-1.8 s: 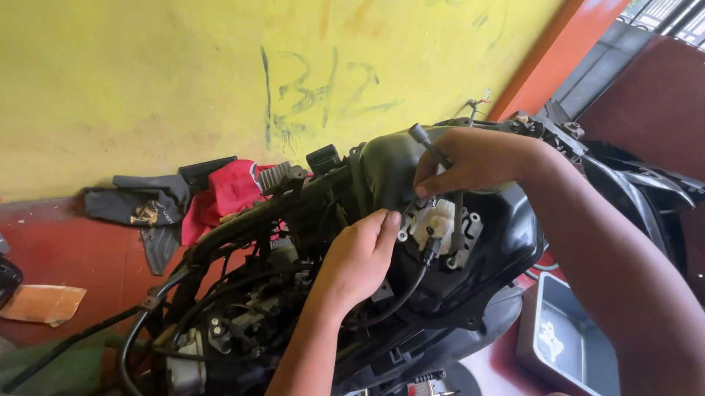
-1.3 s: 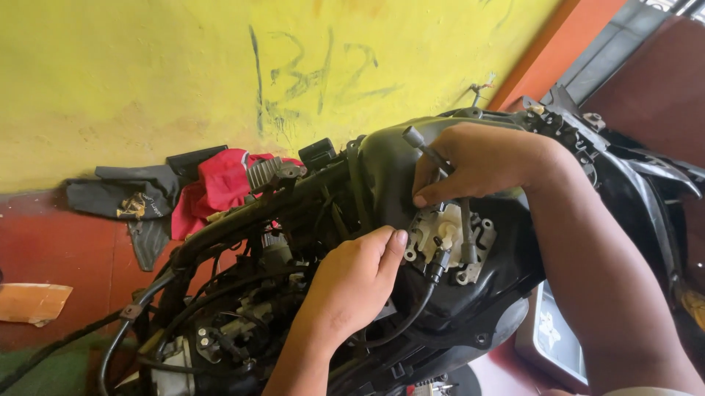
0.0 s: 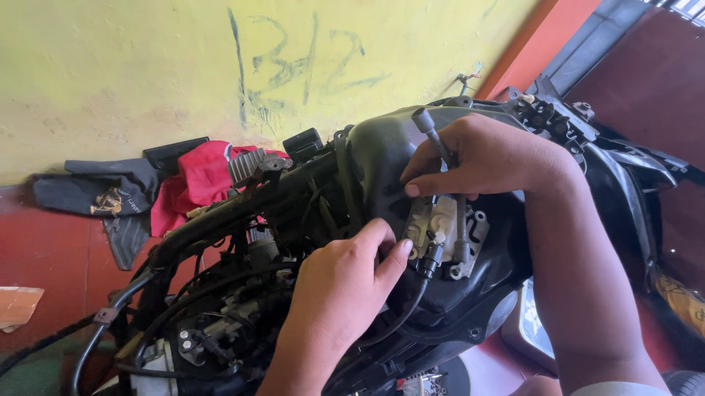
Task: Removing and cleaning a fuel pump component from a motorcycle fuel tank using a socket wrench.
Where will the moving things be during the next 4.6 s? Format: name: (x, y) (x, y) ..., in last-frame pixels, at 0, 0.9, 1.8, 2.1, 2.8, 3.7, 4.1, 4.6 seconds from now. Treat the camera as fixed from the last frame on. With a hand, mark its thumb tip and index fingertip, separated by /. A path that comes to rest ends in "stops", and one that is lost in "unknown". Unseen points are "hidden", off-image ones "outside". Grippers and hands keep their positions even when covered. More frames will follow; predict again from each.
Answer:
Y-shaped socket wrench: (454, 167) (458, 167) (477, 170) (530, 243) (533, 262) (566, 293) (580, 278) (546, 238)
metal fuel pump retaining plate: (475, 242) (475, 242) (475, 242) (475, 242) (473, 259) (484, 272) (496, 267) (474, 240)
left hand: (406, 246)/(384, 260) (415, 261)/(408, 235) (413, 259)/(404, 228) (415, 262)/(398, 202) (414, 263)/(406, 213) (463, 263)/(418, 266) (487, 267)/(447, 294) (478, 262)/(440, 293)
right hand: (411, 195)/(405, 189) (421, 188)/(419, 190) (436, 173)/(425, 173) (491, 246)/(463, 212) (488, 279)/(487, 248) (532, 294)/(524, 257) (547, 288)/(530, 255) (513, 249)/(508, 218)

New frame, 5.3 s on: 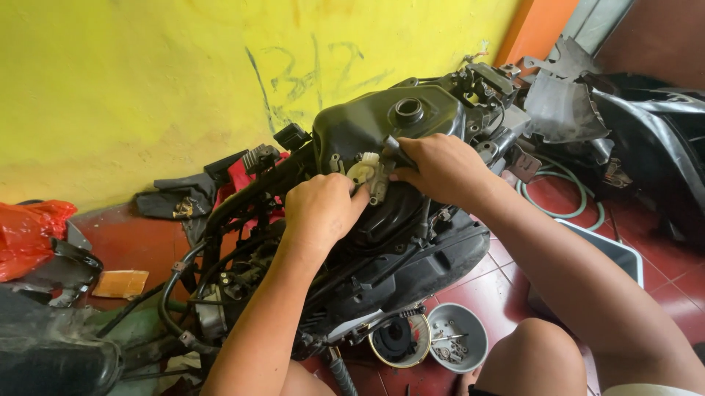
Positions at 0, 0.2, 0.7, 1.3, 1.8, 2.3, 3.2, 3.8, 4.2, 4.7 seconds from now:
Y-shaped socket wrench: (414, 165) (418, 163) (411, 163) (408, 167) (409, 167) (403, 164) (410, 211) (399, 206) (391, 202) (383, 194)
metal fuel pump retaining plate: (380, 184) (381, 185) (380, 184) (381, 185) (378, 184) (379, 186) (388, 173) (391, 167) (389, 164) hidden
left hand: (367, 188)/(349, 212) (368, 188)/(351, 210) (364, 190)/(347, 207) (365, 196)/(347, 204) (366, 188)/(342, 194) (365, 191)/(365, 198) (374, 193)/(383, 187) (365, 208)/(378, 191) (362, 206)/(376, 187) (369, 205)/(369, 200)
right hand: (395, 175)/(406, 162) (393, 174)/(411, 166) (387, 175)/(410, 167) (386, 174)/(411, 175) (385, 180)/(410, 173) (383, 178)/(408, 168) (377, 208)/(380, 202) (363, 210)/(373, 209) (355, 203)/(374, 205) (355, 202)/(371, 197)

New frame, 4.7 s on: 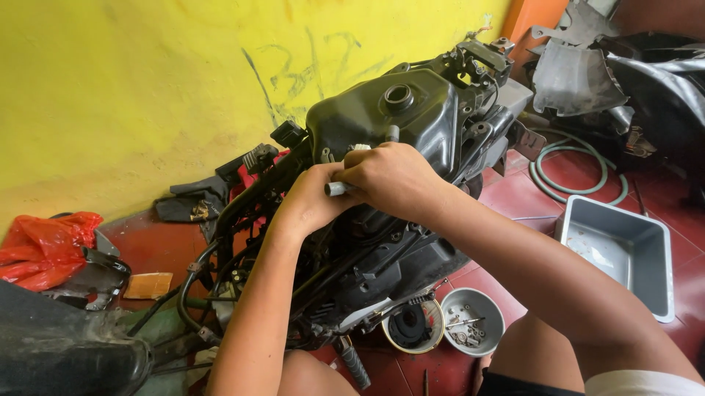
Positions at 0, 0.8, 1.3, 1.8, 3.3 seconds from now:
Y-shaped socket wrench: (372, 185) (370, 183) (373, 183) (373, 175) (394, 155)
left hand: (358, 196)/(360, 191) (367, 215)/(355, 194) (371, 215)/(363, 184) (358, 195)/(355, 178) (342, 190)/(359, 186)
right hand: (345, 195)/(360, 188) (337, 199)/(353, 188) (356, 200)/(366, 183) (361, 189)/(372, 183) (371, 181)/(367, 190)

